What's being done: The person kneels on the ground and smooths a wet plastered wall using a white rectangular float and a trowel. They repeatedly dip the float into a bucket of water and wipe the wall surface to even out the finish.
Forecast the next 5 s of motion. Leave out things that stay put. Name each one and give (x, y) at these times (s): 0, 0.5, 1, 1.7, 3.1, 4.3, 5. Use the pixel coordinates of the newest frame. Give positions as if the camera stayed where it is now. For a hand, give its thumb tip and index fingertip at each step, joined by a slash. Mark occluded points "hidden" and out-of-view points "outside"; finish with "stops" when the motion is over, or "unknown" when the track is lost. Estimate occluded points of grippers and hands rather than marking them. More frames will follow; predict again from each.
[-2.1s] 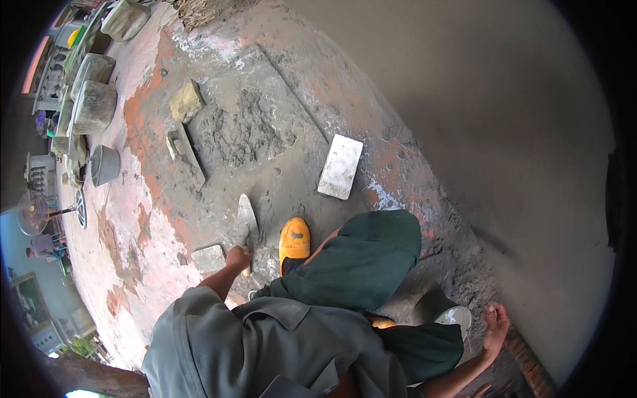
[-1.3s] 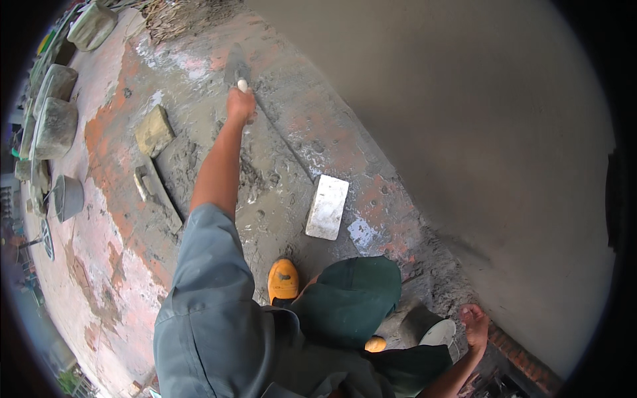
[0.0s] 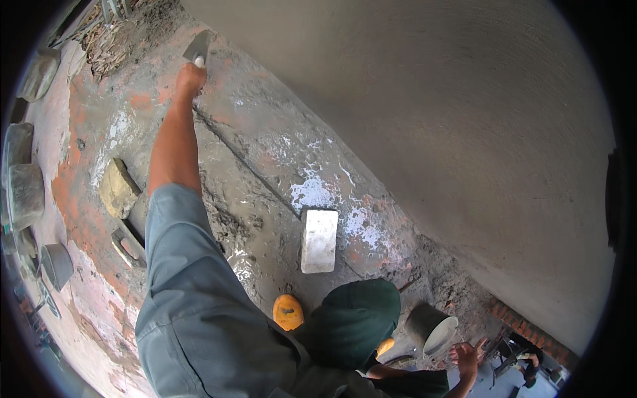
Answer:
pointed steel trowel with wooden handle: (198, 55) (238, 111) (229, 102) (241, 150) (290, 173) (341, 159) (386, 229)
left hand: (204, 70)/(200, 76) (230, 135)/(226, 122) (234, 120)/(223, 120) (259, 173)/(247, 171) (289, 202)/(279, 190) (309, 150)/(318, 145) (366, 227)/(374, 220)
right hand: (458, 344)/(454, 347) (448, 323)/(446, 327) (449, 334)/(446, 335) (449, 335)/(446, 336) (443, 337)/(442, 337) (437, 356)/(434, 355) (437, 368)/(437, 367)

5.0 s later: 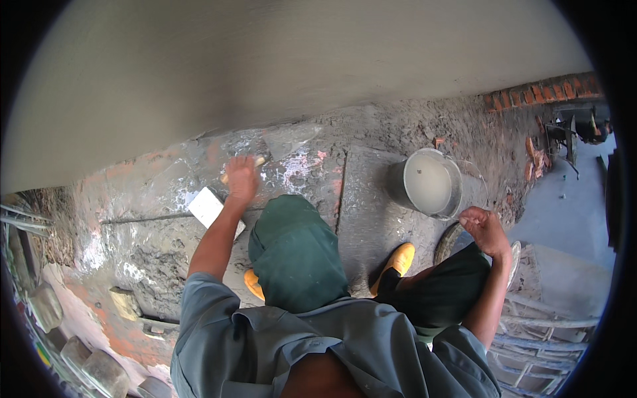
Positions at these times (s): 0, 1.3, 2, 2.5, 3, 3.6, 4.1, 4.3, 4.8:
pointed steel trowel with wooden handle: (271, 152) (274, 123) (292, 137) (323, 108) (337, 118) (339, 107) (306, 133) (301, 117) (260, 150)
left hand: (253, 169)/(252, 159) (259, 147)/(254, 135) (281, 158)/(274, 149) (314, 132)/(305, 121) (323, 139)/(317, 126) (331, 130)/(321, 122) (297, 150)/(289, 140) (288, 141)/(281, 130) (247, 168)/(242, 158)
right hand: (461, 222)/(461, 220) (472, 234)/(472, 229) (477, 236)/(478, 231) (478, 236)/(479, 232) (482, 240)/(483, 233) (486, 244)/(485, 240) (485, 240)/(486, 234) (484, 241)/(485, 235) (481, 231)/(480, 229)

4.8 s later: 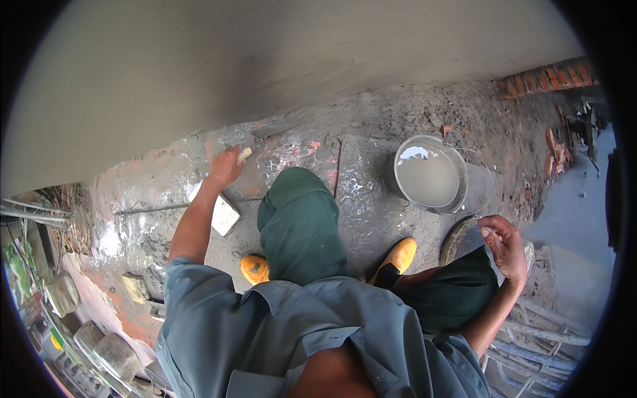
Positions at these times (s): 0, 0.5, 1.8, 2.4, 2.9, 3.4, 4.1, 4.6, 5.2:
pointed steel trowel with wooden handle: (256, 142) (248, 112) (239, 216) (167, 200) (153, 191) (188, 179) (172, 204) (189, 182) (196, 198)
white rectangular foam float: (219, 211) (219, 211) (219, 211) (219, 211) (219, 211) (216, 210) (230, 212) (282, 192) (345, 174)
left hand: (243, 160)/(239, 151) (231, 136)/(224, 129) (243, 245)/(238, 242) (181, 201)/(189, 206) (169, 199)/(165, 203) (198, 197)/(193, 198) (186, 207)/(186, 211) (207, 193)/(202, 195) (213, 208)/(211, 212)
right hand: (480, 230)/(481, 228) (476, 221)/(476, 218) (449, 181)/(451, 180) (399, 166)/(401, 162) (247, 194)/(255, 183) (240, 227)/(236, 187) (255, 234)/(244, 205) (306, 219)/(305, 189) (342, 197)/(364, 179)

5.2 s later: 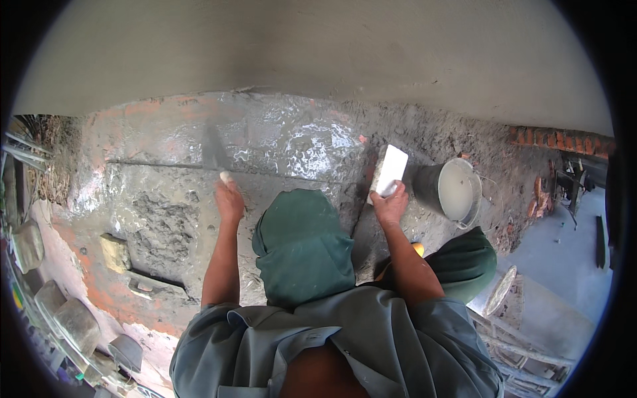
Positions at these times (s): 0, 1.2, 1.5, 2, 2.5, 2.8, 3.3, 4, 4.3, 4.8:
pointed steel trowel with wooden handle: (218, 161) (298, 148) (262, 172) (301, 110) (351, 103) (374, 95) (360, 110) (391, 111) (408, 102) (362, 104)
white rectangular foam float: (388, 173) (407, 176) (409, 181) (403, 196) (400, 197) (401, 203) stops
left hand: (236, 177)/(230, 181) (297, 173)/(286, 163) (243, 184)/(239, 172) (287, 125)/(288, 115) (342, 121)/(336, 112) (358, 119)/(353, 108) (350, 124)/(344, 117) (381, 128)/(375, 117) (400, 119)/(393, 111) (356, 122)/(348, 112)
right hand: (373, 194)/(396, 182) (388, 192)/(413, 185) (386, 199)/(410, 192) (378, 218)/(402, 208) (375, 220)/(398, 210) (375, 225)/(398, 215) stops

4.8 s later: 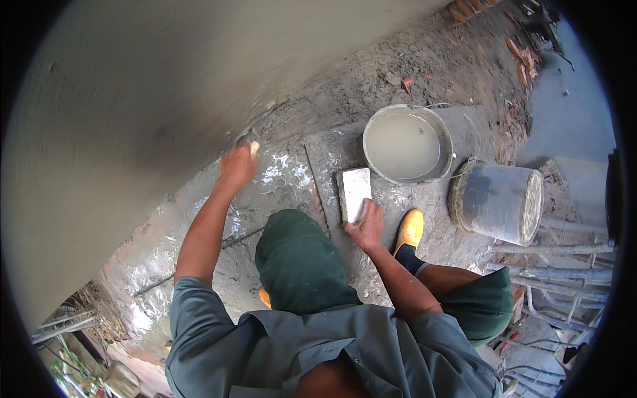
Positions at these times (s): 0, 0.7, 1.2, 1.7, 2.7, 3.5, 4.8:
pointed steel trowel with wooden handle: (255, 130) (241, 139) (236, 137) (190, 257) stops
white rectangular foam float: (354, 196) (353, 195) (333, 163) (275, 69) (201, 152) (207, 160) (251, 150)
left hand: (261, 152)/(250, 148) (247, 162)/(238, 153) (245, 179)/(235, 168) (206, 271)/(198, 272) stops
right hand: (349, 223)/(367, 200) (345, 222)/(363, 202) (322, 181)/(349, 164) (261, 64)/(284, 67) (201, 140)/(213, 145) (215, 148)/(216, 156) (251, 140)/(264, 146)

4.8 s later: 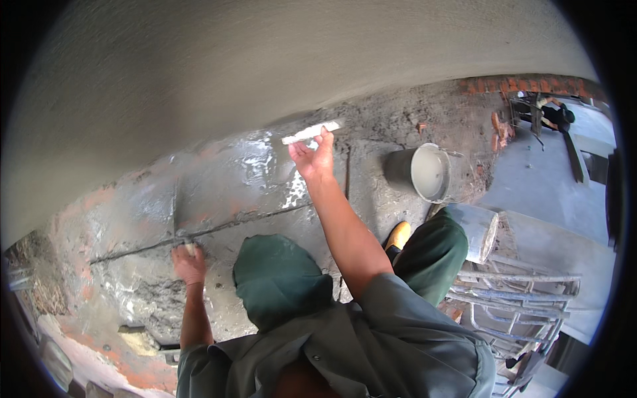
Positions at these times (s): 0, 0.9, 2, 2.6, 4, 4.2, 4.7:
pointed steel trowel with wooden handle: (182, 227) (183, 228) (197, 270) stops
white rectangular foam float: (311, 132) (382, 142) (223, 204) (206, 194) (95, 188) (145, 161) (90, 191)
left hand: (194, 246)/(184, 248) (198, 244)/(188, 246) (242, 220)/(234, 214) (218, 202)/(196, 201) (90, 188)/(96, 186) (143, 161)/(140, 169) (85, 192)/(90, 192)
right hand: (325, 125)/(316, 134) (383, 145)/(382, 150) (254, 227)/(237, 190) (239, 202)/(235, 192) (277, 210)/(272, 174) stops

